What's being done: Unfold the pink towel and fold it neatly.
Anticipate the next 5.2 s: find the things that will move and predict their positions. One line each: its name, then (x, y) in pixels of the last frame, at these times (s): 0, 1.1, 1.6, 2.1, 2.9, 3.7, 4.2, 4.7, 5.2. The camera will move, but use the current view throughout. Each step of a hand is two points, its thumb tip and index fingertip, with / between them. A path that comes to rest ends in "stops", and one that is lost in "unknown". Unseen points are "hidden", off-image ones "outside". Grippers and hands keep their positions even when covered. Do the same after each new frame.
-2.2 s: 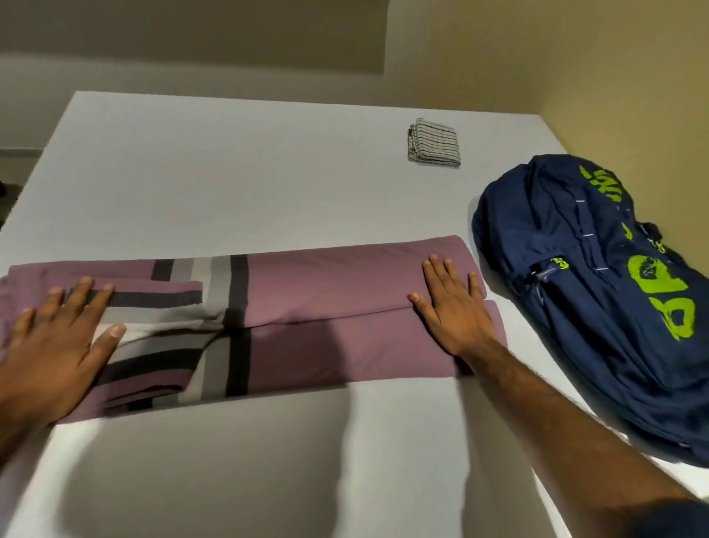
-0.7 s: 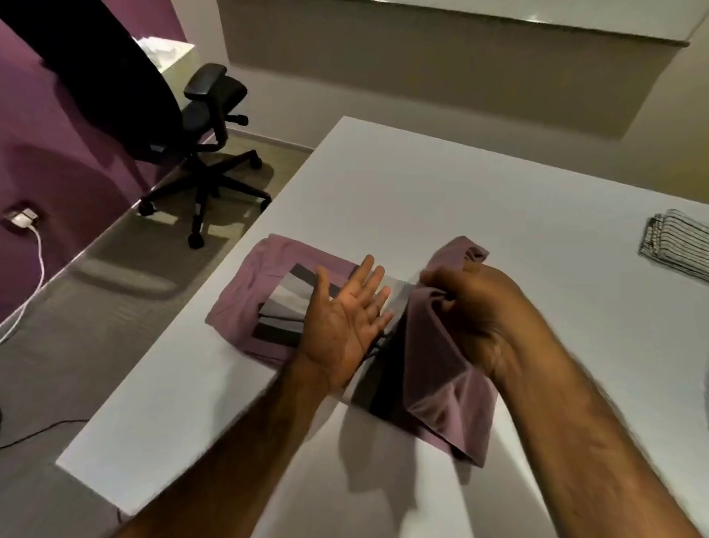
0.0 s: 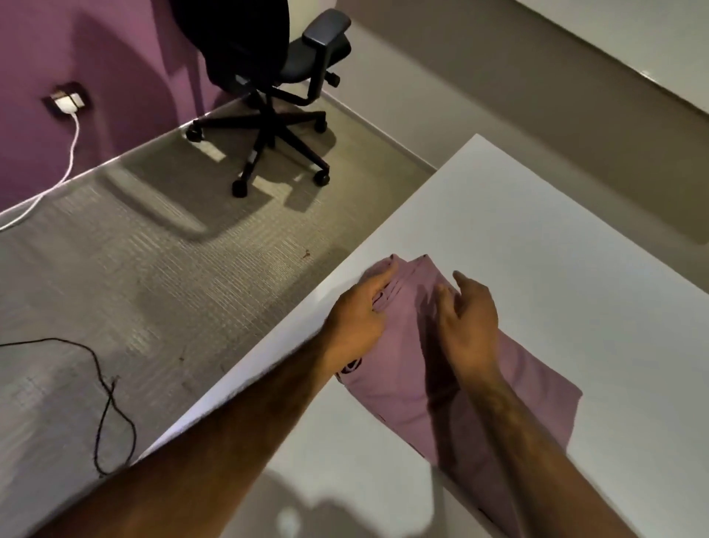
pink towel with grey stripes: (438, 372) (428, 372) (436, 368) (426, 377) (419, 371) (436, 375) (417, 351) (382, 339) (392, 338)
left hand: (372, 318)/(392, 264) (360, 349)/(358, 336) (440, 332)/(436, 294) (433, 326)/(416, 282) (382, 286)/(372, 283) (400, 332)/(390, 284) (364, 307)/(365, 265) (347, 280)/(345, 237) (385, 335)/(379, 287)
right hand: (442, 283)/(453, 272) (416, 281)/(415, 275) (451, 337)/(474, 314) (551, 389)/(583, 379) (529, 397)/(555, 374) (536, 435)/(545, 434) (480, 330)/(484, 313) (398, 261)/(394, 259) (377, 285)/(390, 254)

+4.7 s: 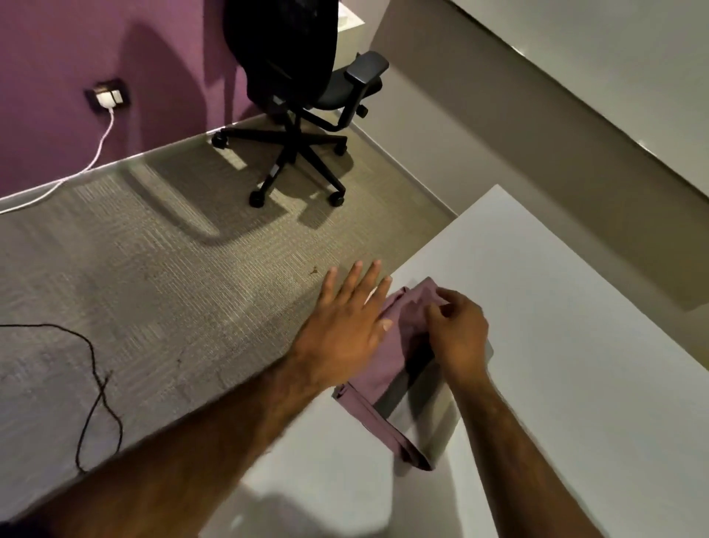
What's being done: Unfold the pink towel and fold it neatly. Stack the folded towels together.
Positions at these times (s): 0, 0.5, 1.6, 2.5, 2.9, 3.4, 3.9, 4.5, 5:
pink towel with grey stripes: (404, 372) (414, 371) (612, 524) outside stops
small white checked towel: outside outside outside outside outside (703, 484) outside (622, 507) (634, 513)
left hand: (385, 314)/(385, 273) (411, 369)/(407, 322) (626, 505)/(611, 452) outside outside outside outside (658, 492)/(635, 464) (646, 515)/(647, 470)
right hand: (432, 302)/(426, 298) (407, 320)/(419, 291) (639, 510)/(650, 485) outside outside outside outside (678, 496)/(684, 497) (667, 526)/(665, 487)

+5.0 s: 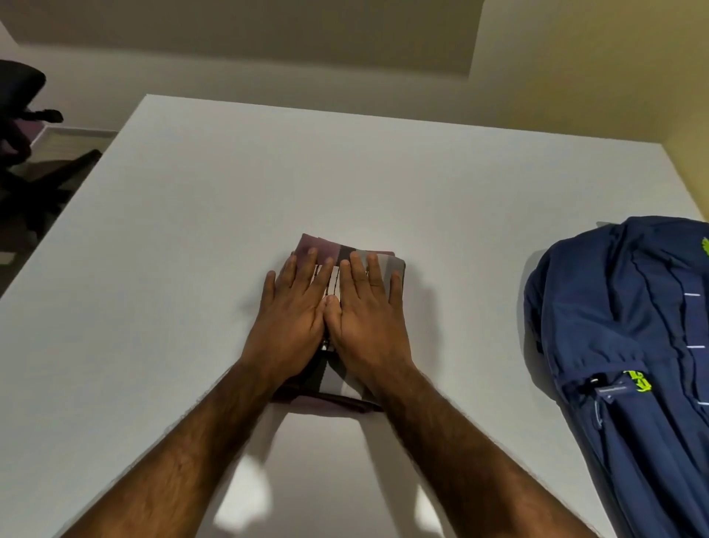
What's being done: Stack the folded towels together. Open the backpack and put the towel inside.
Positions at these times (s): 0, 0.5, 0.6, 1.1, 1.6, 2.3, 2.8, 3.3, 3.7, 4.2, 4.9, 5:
navy backpack with green lettering: (642, 372) (642, 372) (642, 372) (642, 372) (642, 372) (642, 372) (642, 372) (642, 372) (652, 411) (650, 408) (658, 409) (657, 408)
left hand: (328, 298)/(325, 259) (337, 300)/(323, 251) (344, 312)/(329, 263) (605, 386)/(557, 273) unknown
right hand: (335, 296)/(347, 260) (342, 293)/(363, 252) (358, 299)/(386, 255) (698, 472)/outside unknown

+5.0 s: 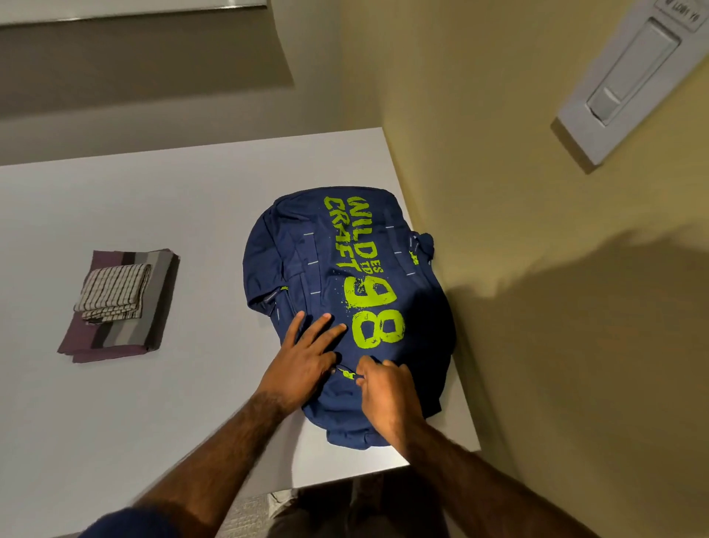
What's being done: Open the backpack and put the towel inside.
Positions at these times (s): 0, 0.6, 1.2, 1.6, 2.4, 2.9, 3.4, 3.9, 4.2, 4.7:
navy backpack with green lettering: (352, 305) (343, 302) (341, 303) (341, 304) (345, 309) (343, 308) (327, 304) (333, 287) (331, 283) (313, 290)
left hand: (328, 370)/(332, 362) (328, 362)/(327, 343) (406, 357)/(399, 358) (407, 354)/(397, 359) (299, 372)/(319, 328) (301, 309)/(299, 318) (240, 191)/(246, 205) (270, 197)/(272, 190) (294, 201)/(302, 184) (304, 204)/(298, 180)
right hand: (365, 394)/(363, 387) (426, 340)/(429, 347) (447, 293)/(444, 291) (422, 242)/(427, 246) (439, 377)/(408, 326) (436, 352)/(412, 305) (399, 220)/(402, 232) (391, 215)/(384, 208) (338, 205)/(343, 190) (334, 206)/(347, 181)

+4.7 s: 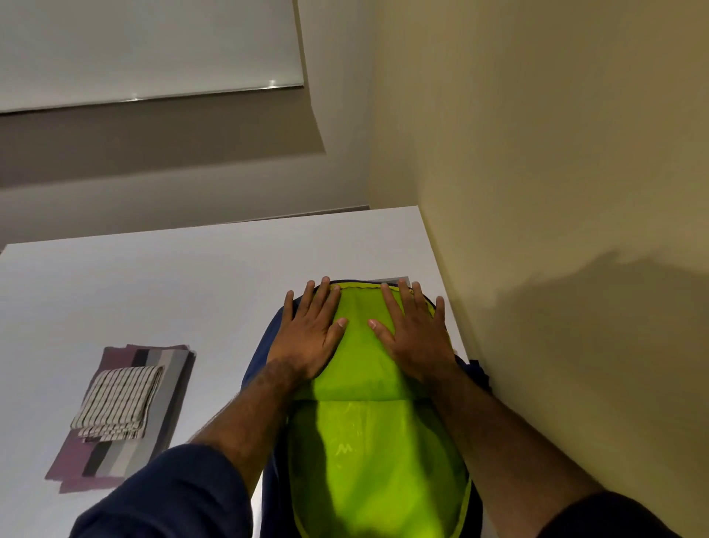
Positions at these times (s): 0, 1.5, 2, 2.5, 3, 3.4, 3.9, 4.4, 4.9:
pink towel with grey stripes: (122, 417) (122, 417) (122, 417) (122, 417) (122, 417) (113, 420) (132, 426) (114, 434) (164, 485)
small white checked towel: (117, 403) (117, 403) (117, 403) (117, 403) (117, 403) (128, 402) (150, 412) (148, 419) (228, 446)
left hand: (338, 320)/(332, 286) outside outside outside (20, 419)/(40, 372) (106, 378)/(127, 350) (101, 394)/(105, 371) (93, 402)/(107, 390) (150, 439)/(167, 413)
right hand: (374, 322)/(387, 287) outside outside outside/(28, 451) (64, 471)/(135, 420) (113, 450)/(173, 412) (171, 431)/(200, 427) (169, 437)/(185, 433) (253, 471)/(269, 465)

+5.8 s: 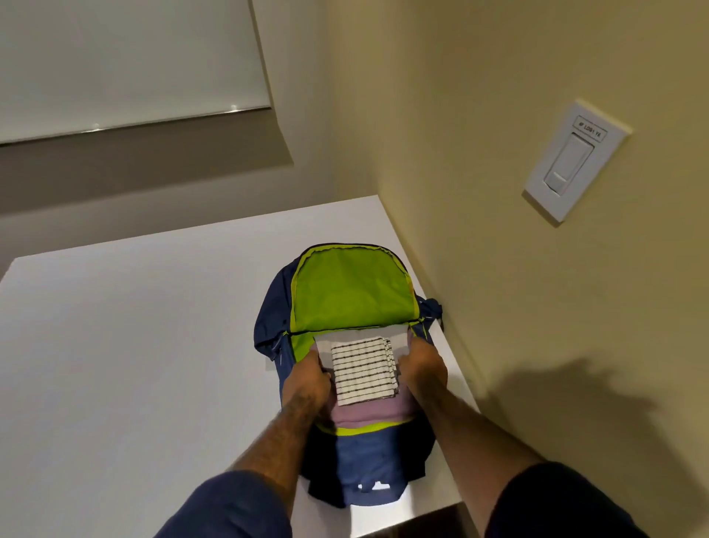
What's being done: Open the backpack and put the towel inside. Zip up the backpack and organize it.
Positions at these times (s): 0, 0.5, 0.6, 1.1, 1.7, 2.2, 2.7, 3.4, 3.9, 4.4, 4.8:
pink towel with grey stripes: (364, 377) (368, 378) (368, 379) (376, 380) (383, 375) (383, 375) (383, 375) hidden hidden hidden hidden
left hand: (325, 371)/(323, 352) (326, 389)/(312, 391) (323, 404)/(313, 404) (327, 391)/(309, 412) (307, 261)/(293, 269) (330, 244)/(321, 258) (338, 381)/(348, 370) (330, 518)/(321, 458) (304, 471)/(294, 414) (333, 405)/(318, 375) (408, 365)/(382, 317)
right hand: (407, 357)/(410, 341) (420, 372)/(420, 360) (425, 385)/(421, 365) (429, 373)/(430, 380) (400, 282)/(412, 284) (392, 270)/(416, 246) (425, 357)/(418, 344) (390, 494)/(384, 431) (396, 473)/(402, 410) (422, 419)/(431, 363) (456, 361)/(456, 321)

